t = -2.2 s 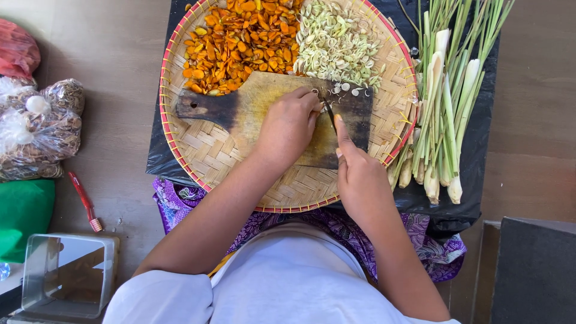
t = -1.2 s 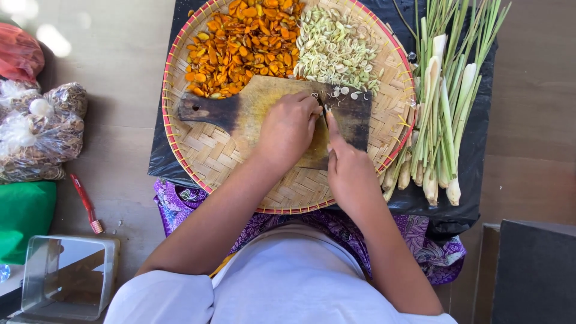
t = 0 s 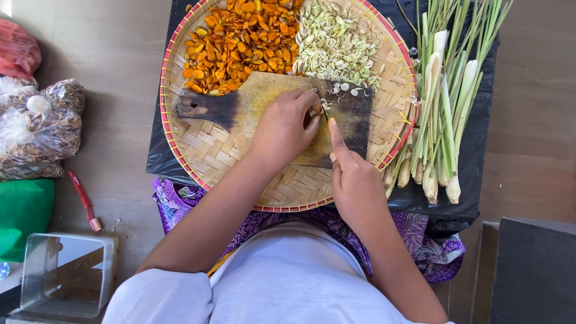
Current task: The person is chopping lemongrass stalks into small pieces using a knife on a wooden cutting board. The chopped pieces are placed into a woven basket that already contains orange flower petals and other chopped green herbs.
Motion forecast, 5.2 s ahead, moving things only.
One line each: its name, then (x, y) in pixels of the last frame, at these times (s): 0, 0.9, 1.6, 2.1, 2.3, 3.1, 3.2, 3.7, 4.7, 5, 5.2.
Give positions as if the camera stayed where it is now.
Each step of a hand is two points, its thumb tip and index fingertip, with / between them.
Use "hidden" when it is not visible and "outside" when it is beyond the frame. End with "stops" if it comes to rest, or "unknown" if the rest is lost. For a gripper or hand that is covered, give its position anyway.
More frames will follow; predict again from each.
small kitchen knife: (328, 120) (327, 121) (319, 109) (323, 120) (320, 110) (321, 112) (321, 110) (328, 122) (324, 122) (325, 120) (320, 111)
right hand: (339, 161)/(331, 120) (340, 162)/(331, 123) (331, 147)/(324, 109) (337, 162)/(329, 120) (331, 147)/(324, 108) (332, 149)/(325, 111) (332, 146)/(325, 108) (343, 163)/(332, 120) (337, 164)/(329, 123) (337, 166)/(329, 122) (332, 153)/(324, 111)

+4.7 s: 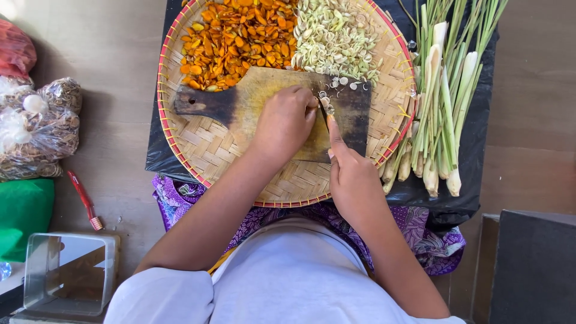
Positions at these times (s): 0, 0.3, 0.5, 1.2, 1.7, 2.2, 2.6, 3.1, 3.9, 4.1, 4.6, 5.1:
small kitchen knife: (326, 116) (326, 115) (321, 105) (323, 115) (323, 116) (325, 114) (321, 108) (325, 111) (332, 108) (332, 108) (321, 99) (330, 120)
short lemongrass stalk piece: (317, 103) (319, 105) (318, 106) (315, 103) (318, 105) (317, 103) (317, 104) (307, 92) (316, 101) (318, 103) stops
left hand: (311, 108)/(309, 112) (312, 108)/(311, 111) (311, 107)/(312, 112) (309, 108)/(311, 112) (309, 108)/(310, 108) (311, 111)/(311, 109) (310, 110)/(313, 111) (302, 98)/(305, 87) (316, 111)/(315, 96) (313, 111)/(314, 103) (310, 108)/(314, 110) (312, 106)/(313, 110)
right hand: (339, 159)/(330, 117) (339, 160)/(331, 116) (334, 148)/(325, 105) (338, 159)/(328, 115) (336, 160)/(327, 121) (341, 158)/(330, 115) (334, 152)/(325, 111) (340, 154)/(329, 112) (346, 150)/(337, 110) (346, 151)/(337, 110) (333, 143)/(325, 100) (345, 162)/(335, 120)

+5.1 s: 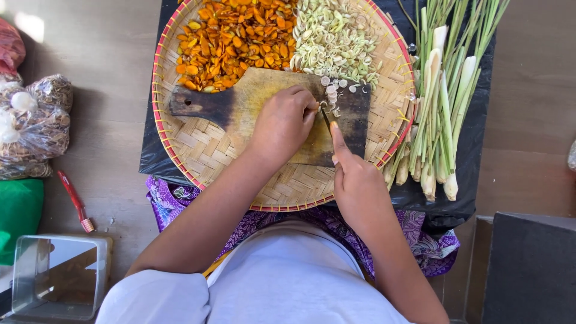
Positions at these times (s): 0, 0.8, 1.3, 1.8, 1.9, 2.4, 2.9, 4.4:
small kitchen knife: (328, 122) (327, 123) (316, 97) (329, 121) (325, 119) (316, 102) (324, 118) (314, 101)
right hand: (343, 166)/(332, 123) (344, 168)/(332, 127) (329, 143)/(322, 99) (344, 165)/(332, 122) (341, 164)/(329, 120) (328, 148)/(319, 110) (341, 162)/(331, 117) (326, 146)/(318, 105)

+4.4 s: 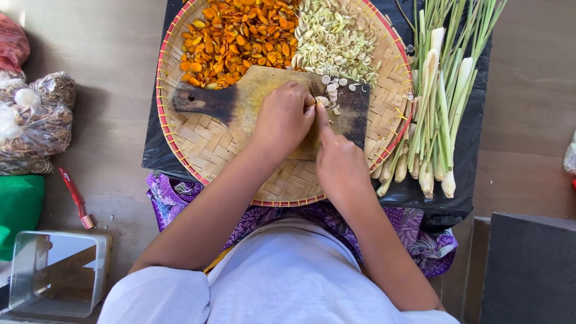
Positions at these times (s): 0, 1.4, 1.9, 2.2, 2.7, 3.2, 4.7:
small kitchen knife: (315, 102) (332, 118) stops
left hand: (306, 105)/(303, 110) (309, 112)/(316, 98) (309, 112)/(312, 101) (313, 109)/(308, 103) stops
right hand: (326, 145)/(319, 106) (347, 159)/(336, 118) (339, 157)/(329, 120) (341, 155)/(332, 117) (339, 156)/(329, 120) (335, 160)/(327, 120) (340, 160)/(331, 119)

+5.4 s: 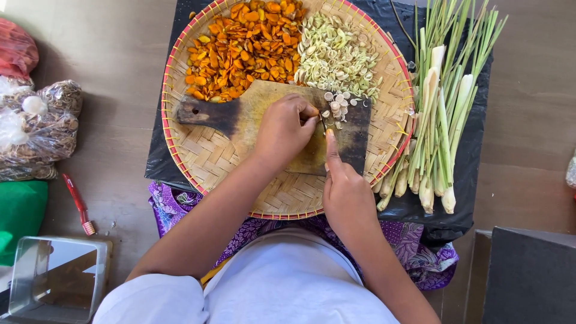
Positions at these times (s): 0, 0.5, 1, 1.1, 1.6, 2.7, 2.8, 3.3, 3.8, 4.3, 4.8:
small kitchen knife: (325, 129) (322, 121) (323, 136) (325, 138) (324, 127) (332, 140) (330, 139) (333, 137) (328, 134) stops
right hand: (334, 173)/(328, 133) (331, 163)/(326, 123) (335, 177)/(329, 138) (338, 180)/(331, 140) (337, 170)/(329, 130) (345, 167)/(337, 130) (344, 167)/(335, 132) (346, 167)/(338, 130) (338, 177)/(330, 136) (338, 174)/(330, 133) (339, 171)/(331, 131)

